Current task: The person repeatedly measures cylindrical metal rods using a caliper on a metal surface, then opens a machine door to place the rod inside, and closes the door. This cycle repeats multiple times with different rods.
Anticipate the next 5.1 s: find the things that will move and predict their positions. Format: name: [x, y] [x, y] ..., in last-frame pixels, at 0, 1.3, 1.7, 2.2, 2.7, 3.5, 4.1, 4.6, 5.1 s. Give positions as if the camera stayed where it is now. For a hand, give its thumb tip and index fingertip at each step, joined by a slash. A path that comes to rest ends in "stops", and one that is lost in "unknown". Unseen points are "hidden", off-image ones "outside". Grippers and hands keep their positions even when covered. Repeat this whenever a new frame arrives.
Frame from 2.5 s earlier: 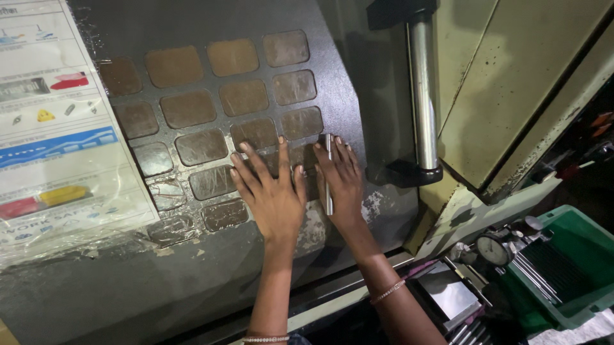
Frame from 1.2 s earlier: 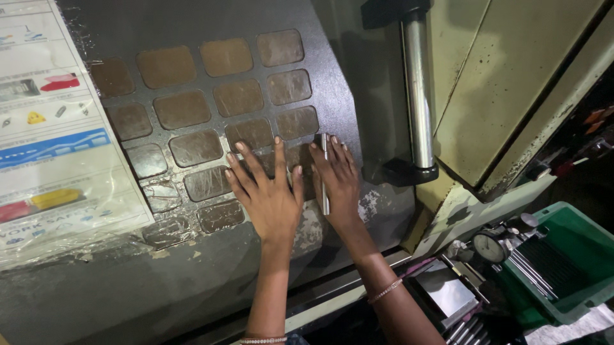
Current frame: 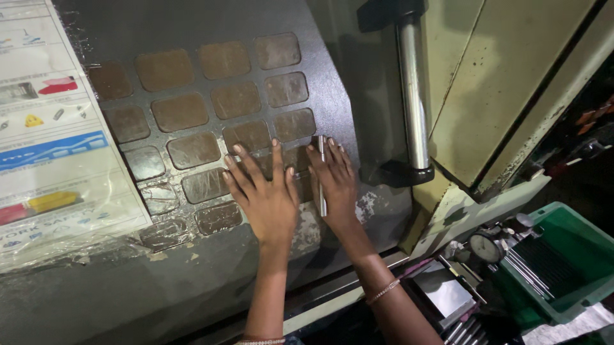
shiny steel rod: [321, 176] [321, 177] [321, 177] [353, 236] [435, 283] [443, 295] [448, 290] [455, 289] [462, 284]
left hand: [290, 168]/[276, 141] [290, 169]/[275, 142] [289, 170]/[272, 143] [291, 178]/[282, 150] [415, 138]/[382, 126] [427, 135]/[415, 132] [416, 135]/[397, 134] [416, 134]/[396, 129] [413, 134]/[406, 133]
right hand: [312, 169]/[311, 145] [312, 171]/[310, 146] [311, 171]/[310, 146] [341, 208]/[343, 189] [440, 267]/[431, 263] [450, 281]/[432, 278] [455, 277]/[437, 274] [462, 276]/[443, 274] [470, 271]/[447, 271]

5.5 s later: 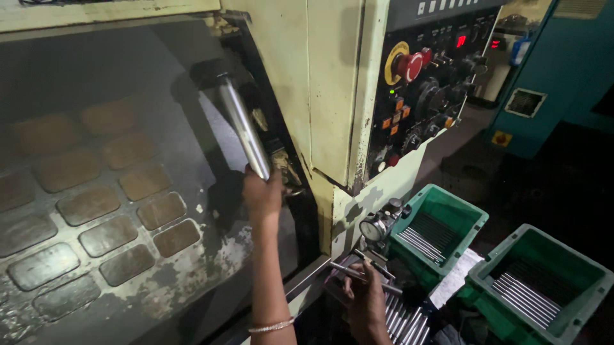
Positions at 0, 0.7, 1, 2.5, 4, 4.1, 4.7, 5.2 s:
grey sliding machine door with handle: [88, 205] [118, 194] [85, 208] [210, 162] [149, 172] [145, 173] [143, 172] [133, 171]
shiny steel rod: [365, 278] [382, 243] [379, 217] [309, 160] [292, 160] [291, 160] [296, 158] [274, 154]
shiny steel rod: hidden hidden hidden [307, 149] [277, 154] [277, 154] [281, 151] [289, 165]
left hand: [276, 168]/[267, 164] [258, 178]/[255, 187] [234, 187]/[228, 208] [346, 139]/[332, 153] [296, 150]/[284, 159] [294, 153]/[282, 163] [298, 151]/[288, 163] [302, 147]/[294, 160]
right hand: [368, 264]/[354, 270] [383, 231]/[372, 237] [377, 204]/[367, 213] [312, 134]/[303, 143] [278, 152]/[280, 150] [278, 153]/[280, 151] [283, 149]/[284, 148] [277, 145]/[277, 148]

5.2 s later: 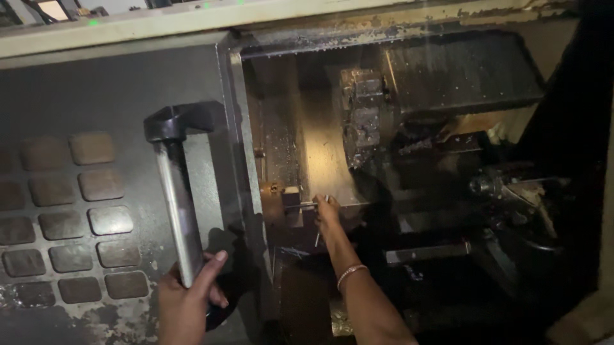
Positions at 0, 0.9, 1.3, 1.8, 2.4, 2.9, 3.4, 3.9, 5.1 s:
grey sliding machine door with handle: [62, 224] [120, 224] [241, 202] [346, 194] [422, 183] [415, 183] [412, 185] [402, 182] [403, 183]
shiny steel rod: [321, 222] [458, 306] outside outside outside outside outside outside outside
left hand: [220, 256]/[217, 262] [277, 263]/[264, 271] [435, 252]/[412, 249] outside/[603, 239] outside outside outside outside outside
right hand: [316, 196]/[316, 199] [440, 298]/[442, 306] outside outside outside outside outside outside outside

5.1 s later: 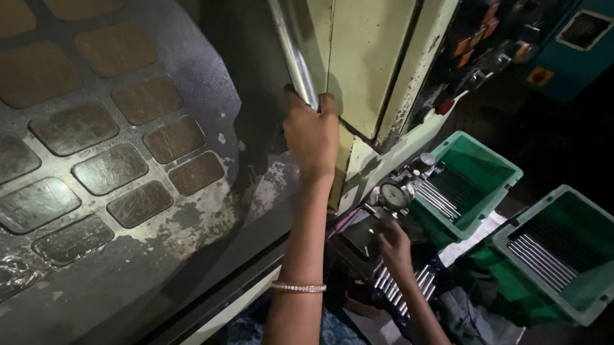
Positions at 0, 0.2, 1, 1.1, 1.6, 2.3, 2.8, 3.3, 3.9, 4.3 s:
grey sliding machine door with handle: [74, 128] [74, 127] [111, 164] stops
shiny steel rod: [378, 216] [413, 214] [376, 254] [355, 275] [357, 271] [346, 295] [349, 308] [345, 323] [353, 298] [379, 285]
metal measuring gauge block: hidden hidden hidden [345, 284] [348, 296] [339, 312] [347, 313] [340, 313] [320, 291] [342, 304]
left hand: [322, 96]/[305, 92] [322, 97]/[301, 93] [336, 266]/[333, 253] [329, 277]/[332, 266] [333, 290]/[341, 290] [325, 304]/[336, 292] [332, 303]/[342, 301] [327, 302]/[332, 307] [305, 288]/[316, 280] [295, 302]/[314, 304]
right hand: [380, 232]/[386, 217] [404, 222]/[402, 220] [377, 264]/[376, 249] [355, 289]/[352, 282] [353, 282]/[344, 283] [358, 306]/[352, 295] [370, 315]/[360, 306] [344, 332]/[350, 325] [338, 307]/[333, 314] [373, 288]/[369, 288]

